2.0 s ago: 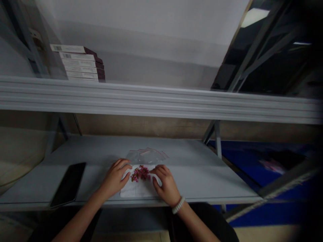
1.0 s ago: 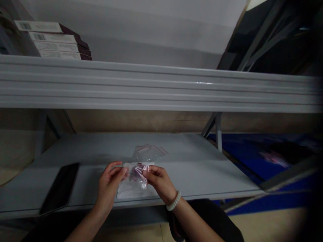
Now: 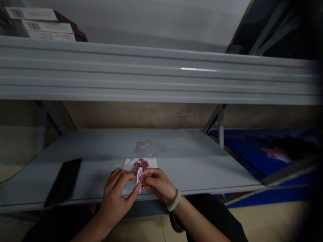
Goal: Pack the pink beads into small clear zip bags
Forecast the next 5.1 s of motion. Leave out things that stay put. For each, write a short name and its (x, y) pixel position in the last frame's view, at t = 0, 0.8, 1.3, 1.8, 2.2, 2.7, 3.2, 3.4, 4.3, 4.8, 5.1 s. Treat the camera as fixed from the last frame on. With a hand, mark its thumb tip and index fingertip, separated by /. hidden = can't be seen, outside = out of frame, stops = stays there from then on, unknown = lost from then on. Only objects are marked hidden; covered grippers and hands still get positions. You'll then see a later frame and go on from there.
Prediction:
small clear zip bag: (137, 177) (136, 185) (137, 186) (138, 186) (139, 188) (132, 176) (132, 177) (134, 177) (134, 179) stops
left hand: (135, 182)/(135, 181) (137, 184)/(135, 192) (134, 189)/(130, 191) (141, 194)/(143, 171) (143, 196)/(144, 175) (137, 181)/(135, 166) (139, 182)/(135, 166) (139, 184)/(137, 167) (139, 183)/(138, 168) (140, 185)/(139, 169) (140, 186)/(138, 169)
right hand: (140, 178)/(141, 177) (137, 185)/(139, 187) (139, 184)/(143, 183) (144, 187)/(147, 178) (135, 186)/(146, 179) (148, 165)/(148, 169) (152, 172)/(151, 172) (152, 172)/(151, 173) (146, 171)/(146, 173) (150, 166)/(148, 167) (152, 171)/(150, 171)

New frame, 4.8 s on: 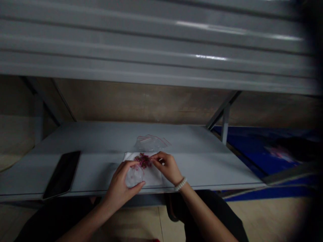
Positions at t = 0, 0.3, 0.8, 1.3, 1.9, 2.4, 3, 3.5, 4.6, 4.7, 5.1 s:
right hand: (151, 161)/(149, 162) (153, 165)/(151, 166) (152, 165)/(151, 166) (142, 173)/(140, 174) (153, 164)/(149, 165) (150, 161)/(148, 161) (150, 163)/(147, 163) (151, 165)/(148, 166) (150, 165)/(147, 166) (149, 164)/(147, 165) (149, 161)/(148, 162)

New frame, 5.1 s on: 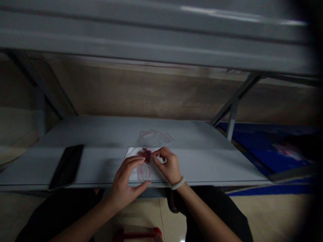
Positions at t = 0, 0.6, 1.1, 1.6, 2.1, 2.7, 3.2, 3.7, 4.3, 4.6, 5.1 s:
small clear zip bag: (142, 172) (142, 171) (139, 168) (138, 167) (137, 168) (143, 166) (145, 165) (145, 162) (143, 166) (144, 167) (143, 177)
left hand: (146, 178)/(144, 161) (145, 175)/(143, 160) (143, 173)/(140, 158) (143, 171)/(140, 156) (141, 171)/(141, 157) (139, 162)/(143, 164) (142, 165)/(143, 162) (141, 165)/(141, 160) (134, 162)/(132, 166) (133, 163)/(134, 164) (139, 170)/(140, 173)
right hand: (153, 156)/(151, 157) (150, 160)/(149, 158) (149, 161)/(148, 161) (151, 159)/(151, 160) (144, 167)/(143, 165) (150, 159)/(152, 162) (154, 158)/(154, 151) (150, 158)/(151, 160) (148, 163)/(152, 164) (149, 164)/(154, 166) (144, 171)/(146, 174)

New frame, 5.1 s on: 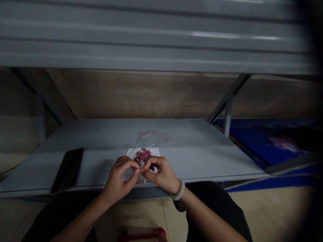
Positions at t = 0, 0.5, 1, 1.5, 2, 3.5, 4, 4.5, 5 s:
small clear zip bag: (141, 175) (138, 174) (134, 184) (125, 162) (105, 161) stops
small clear zip bag: hidden hidden hidden hidden hidden (134, 185) (139, 174) (139, 181) (139, 181)
left hand: (138, 169)/(138, 172) (135, 167)/(133, 171) (120, 160)/(132, 172) (122, 157)/(121, 159) (104, 156)/(102, 154) (138, 178)/(139, 173) (139, 178)/(138, 169) (140, 175)/(136, 186) (138, 182)/(135, 186)
right hand: (142, 170)/(144, 173) (142, 169)/(145, 173) (141, 172)/(142, 174) (134, 161)/(131, 153) (129, 168)/(125, 164) (142, 170)/(142, 172) (142, 179)/(146, 179) (135, 186)/(142, 184) (140, 183)/(143, 185)

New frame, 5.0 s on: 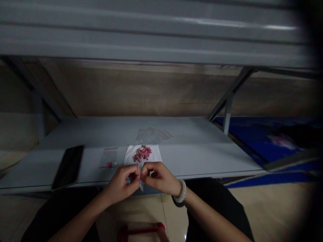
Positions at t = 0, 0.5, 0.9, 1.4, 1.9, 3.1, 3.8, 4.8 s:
small clear zip bag: (140, 177) (140, 173) (139, 175) (133, 166) stops
left hand: (139, 179)/(136, 182) (136, 178)/(131, 180) (145, 183)/(146, 160) (139, 172)/(138, 156) (139, 172)/(137, 153) (138, 170)/(136, 154) stops
right hand: (141, 179)/(144, 181) (148, 176)/(150, 177) (147, 176)/(150, 177) (152, 157)/(152, 161) (148, 158)/(148, 160) (148, 158)/(146, 158) (144, 157)/(143, 157) (142, 158)/(141, 157)

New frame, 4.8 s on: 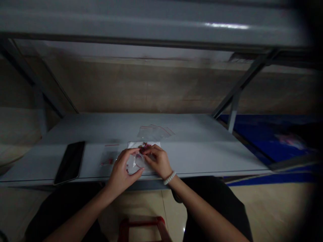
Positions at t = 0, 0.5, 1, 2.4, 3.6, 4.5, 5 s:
small clear zip bag: (135, 163) (135, 164) (136, 163) (135, 162) (133, 162) (139, 164) (140, 158)
left hand: (140, 166)/(139, 150) (141, 167)/(139, 151) (142, 167)/(140, 150) (140, 165)/(138, 150) (138, 165)/(137, 150) (136, 154)/(135, 157) (136, 157)/(135, 154)
right hand: (144, 155)/(142, 154) (142, 155)/(140, 155) (144, 155)/(142, 153) (147, 152)/(144, 151) (139, 164)/(137, 160) (143, 156)/(144, 152) (147, 154)/(149, 150)

